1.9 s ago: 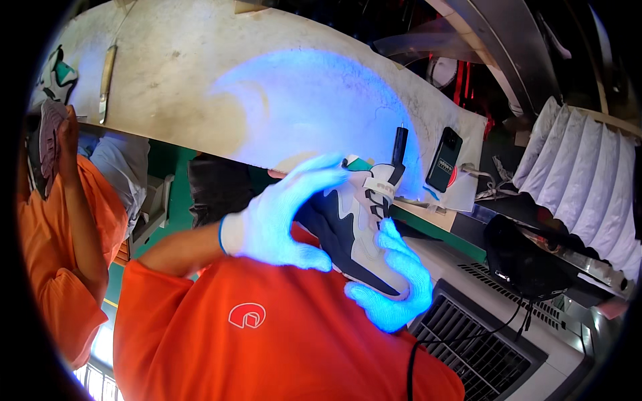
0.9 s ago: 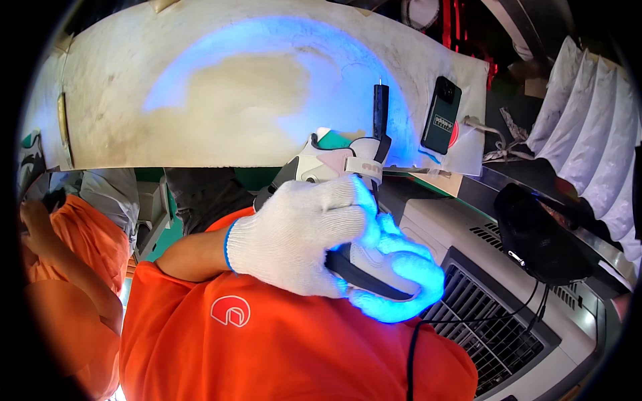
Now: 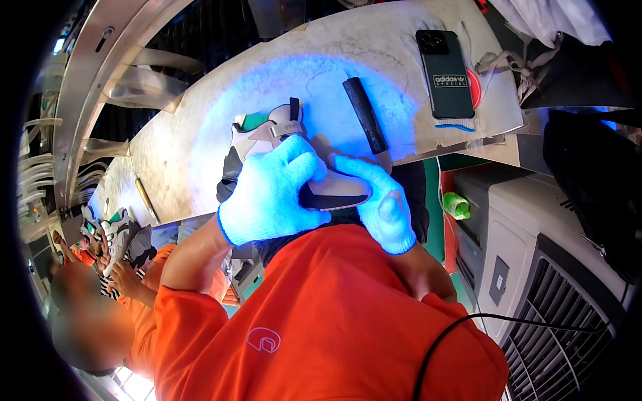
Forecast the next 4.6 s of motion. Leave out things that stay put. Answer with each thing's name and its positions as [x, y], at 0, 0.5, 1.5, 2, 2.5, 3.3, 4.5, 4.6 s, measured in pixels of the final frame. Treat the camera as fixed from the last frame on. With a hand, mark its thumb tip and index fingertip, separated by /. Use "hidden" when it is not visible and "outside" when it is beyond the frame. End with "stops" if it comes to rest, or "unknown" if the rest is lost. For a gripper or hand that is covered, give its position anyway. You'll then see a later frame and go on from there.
white, gray and black sneaker: [286, 160] [284, 159] [270, 168] [270, 158] [267, 156] [268, 152] [287, 125] [291, 126]
left hand: [318, 213]/[313, 178] [316, 207]/[308, 174] [278, 191]/[291, 141] [298, 198]/[271, 176] [299, 198]/[282, 176] [297, 201]/[291, 152] [247, 198]/[222, 130] [250, 197]/[224, 131]
right hand: [396, 198]/[344, 157] [378, 162]/[347, 144] [307, 202]/[302, 143] [306, 203]/[302, 135] [299, 202]/[293, 144] [284, 182]/[301, 136] [345, 81]/[328, 48] [349, 92]/[332, 44]

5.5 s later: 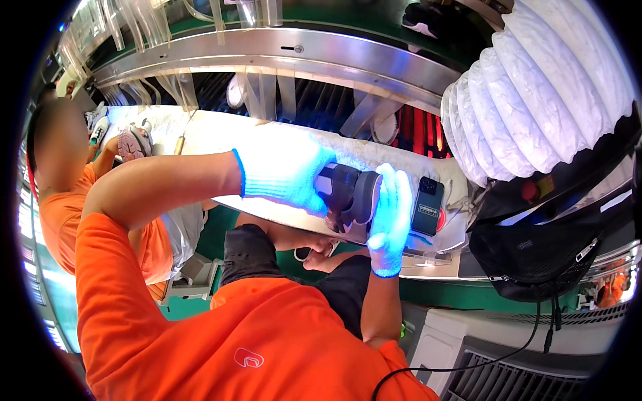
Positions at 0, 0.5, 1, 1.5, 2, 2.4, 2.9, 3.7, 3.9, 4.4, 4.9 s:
white, gray and black sneaker: [348, 195] [336, 208] [335, 211] [339, 215] [351, 220] [360, 221] [365, 222] [343, 225] [330, 200] [311, 218] [315, 216]
left hand: [319, 208]/[324, 172] [310, 224]/[324, 174] [291, 224]/[317, 175] [290, 226]/[325, 182] [307, 222]/[334, 189] [326, 228]/[339, 203] [326, 234]/[330, 226] [324, 211]/[344, 200] [316, 251]/[317, 174] [315, 255]/[301, 190] [320, 256]/[302, 187]
right hand: [372, 247]/[401, 171] [325, 270]/[380, 177] [351, 251]/[379, 194] [339, 265]/[383, 200] [335, 272]/[386, 203] [375, 224]/[380, 189] [401, 228]/[399, 186] [362, 214]/[374, 186] [329, 230]/[365, 199] [287, 266]/[339, 215] [297, 268]/[345, 216]

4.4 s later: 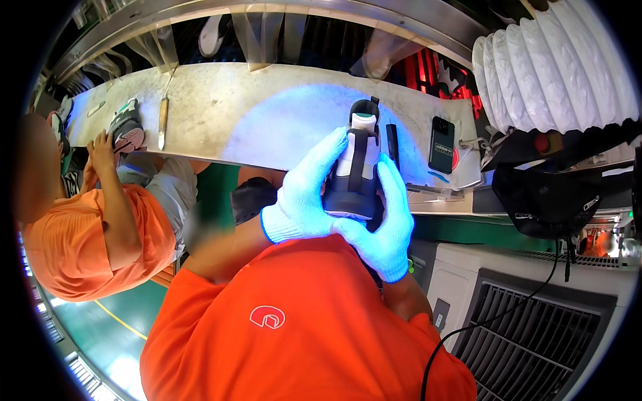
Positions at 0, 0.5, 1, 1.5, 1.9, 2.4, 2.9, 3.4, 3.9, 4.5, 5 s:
white, gray and black sneaker: [355, 165] [357, 163] [342, 172] [302, 154] [300, 144] [303, 141] [311, 140] [316, 138] [315, 137] [301, 142] [292, 150]
black-handled knife: [393, 148] [393, 148] [393, 148] [381, 133] [351, 119] [345, 128] [353, 128] [356, 130] [354, 122] [345, 127] [333, 132]
left hand: [361, 204]/[344, 136] [366, 204]/[346, 133] [347, 223]/[323, 142] [293, 204]/[264, 122] [289, 196]/[278, 117] [299, 187]/[295, 113] [307, 189]/[314, 111] [316, 182]/[336, 111] [310, 183]/[316, 125] [300, 186]/[297, 123] [297, 195]/[282, 121]
right hand: [333, 221]/[383, 160] [342, 221]/[385, 160] [334, 201]/[363, 146] [374, 134]/[391, 117] [379, 84]/[366, 88] [385, 92]/[363, 107] [404, 97]/[383, 110] [410, 92]/[398, 99] [385, 77]/[366, 87] [393, 98]/[376, 102] [380, 98]/[357, 105]

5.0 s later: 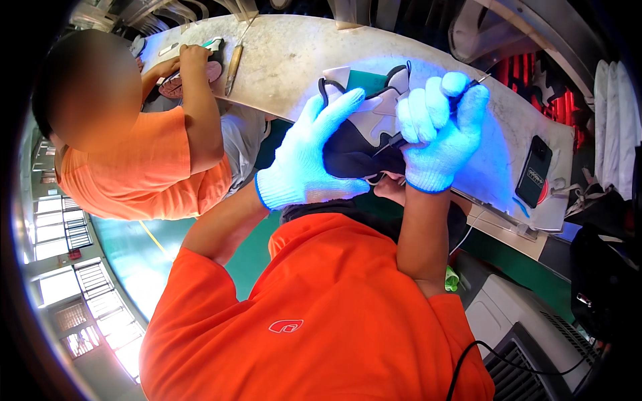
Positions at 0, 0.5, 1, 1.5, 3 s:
white, gray and black sneaker: [366, 128] [366, 126] [368, 115] [375, 117] [407, 124]
black-handled knife: [421, 120] [409, 118] [430, 113] [435, 122] [481, 114]
left hand: [361, 182]/[360, 91] [361, 179]/[370, 104] [353, 160]/[350, 89] [365, 158]/[362, 107] [353, 133]/[368, 93]
right hand: [487, 95]/[457, 95] [476, 74]/[444, 76] [480, 76]/[441, 81] [492, 80]/[459, 81] [454, 104]/[452, 104]

